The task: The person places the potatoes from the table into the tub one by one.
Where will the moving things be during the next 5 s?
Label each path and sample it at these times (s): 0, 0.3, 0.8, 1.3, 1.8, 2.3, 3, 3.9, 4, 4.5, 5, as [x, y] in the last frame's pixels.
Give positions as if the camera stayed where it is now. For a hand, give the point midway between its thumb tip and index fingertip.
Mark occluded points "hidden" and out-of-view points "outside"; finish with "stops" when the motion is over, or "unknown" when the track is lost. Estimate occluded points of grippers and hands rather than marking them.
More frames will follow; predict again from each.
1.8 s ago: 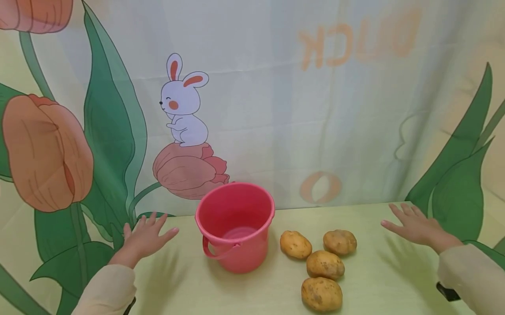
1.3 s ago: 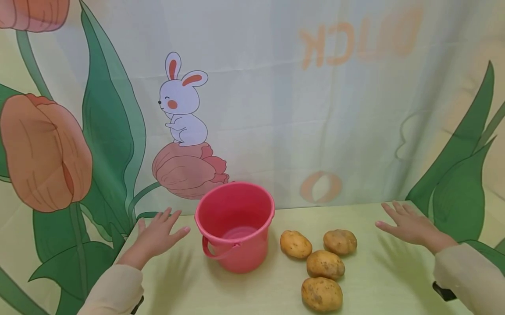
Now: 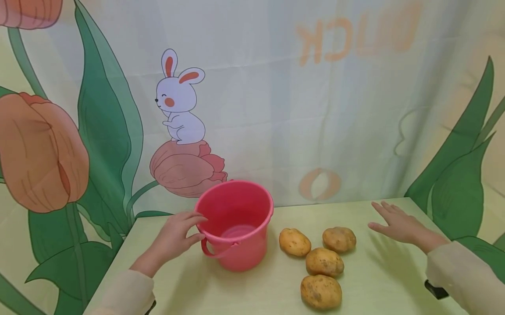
yellow-brown potato: [339, 240] [339, 240] [339, 240] [339, 240] [339, 240] [339, 240] [339, 239] [337, 238] [337, 238] [337, 234] [337, 228]

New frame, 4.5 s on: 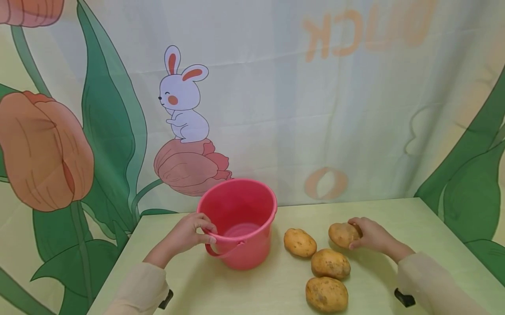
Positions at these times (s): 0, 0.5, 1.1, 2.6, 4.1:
yellow-brown potato: [344, 235] [344, 230] [341, 224] [317, 211] [281, 194]

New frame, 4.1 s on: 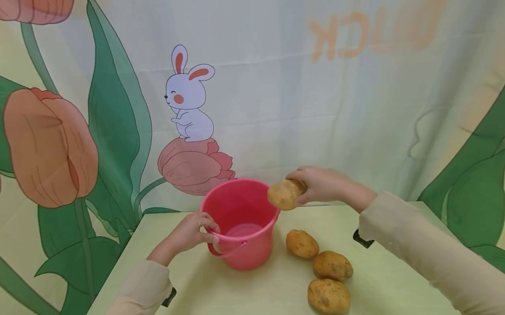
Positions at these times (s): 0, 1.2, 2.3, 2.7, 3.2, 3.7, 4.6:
yellow-brown potato: [286, 194] [263, 199] [249, 214] [246, 218] [241, 222] [239, 224] [246, 232]
right hand: [287, 190] [265, 194] [251, 207] [248, 210] [243, 216] [241, 219] [241, 223]

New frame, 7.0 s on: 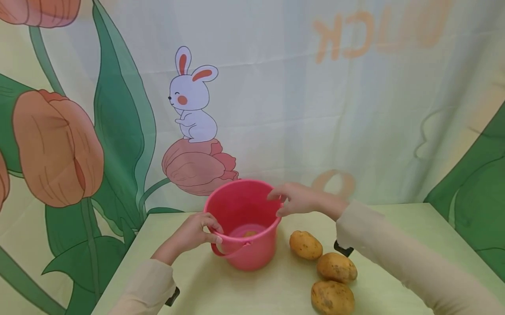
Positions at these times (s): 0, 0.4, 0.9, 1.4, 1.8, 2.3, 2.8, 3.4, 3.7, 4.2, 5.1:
right hand: [271, 203] [279, 204] [291, 206] [301, 212] [307, 220] [314, 225] [318, 231] [322, 239] [324, 245] [327, 249] [330, 254]

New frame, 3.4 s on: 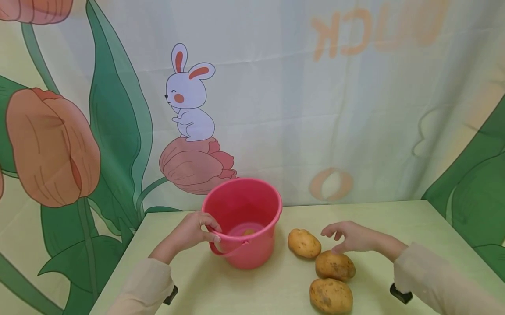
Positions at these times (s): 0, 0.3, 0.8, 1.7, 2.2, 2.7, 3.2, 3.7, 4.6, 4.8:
yellow potato with dark spots: [335, 266] [335, 266] [335, 266] [335, 265] [335, 265] [334, 262] [334, 256] [333, 247] [329, 234] [327, 232]
right hand: [320, 237] [322, 243] [325, 247] [328, 252] [328, 253] [327, 251] [328, 245] [327, 237] [324, 224] [323, 223]

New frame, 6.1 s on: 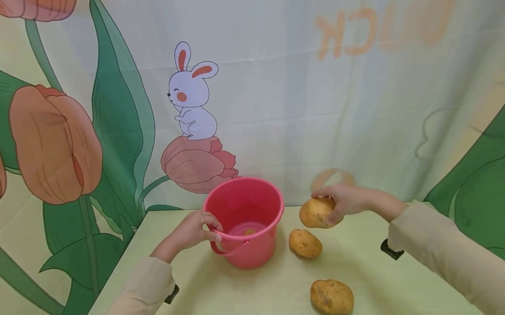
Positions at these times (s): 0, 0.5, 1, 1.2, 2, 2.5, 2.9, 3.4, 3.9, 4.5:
yellow potato with dark spots: [320, 213] [310, 203] [299, 197] [297, 196] [280, 192] [271, 193] [264, 196] [260, 201] [257, 206] [253, 210]
right hand: [315, 205] [306, 197] [296, 191] [294, 190] [278, 186] [270, 187] [264, 192] [259, 196] [255, 201] [253, 205]

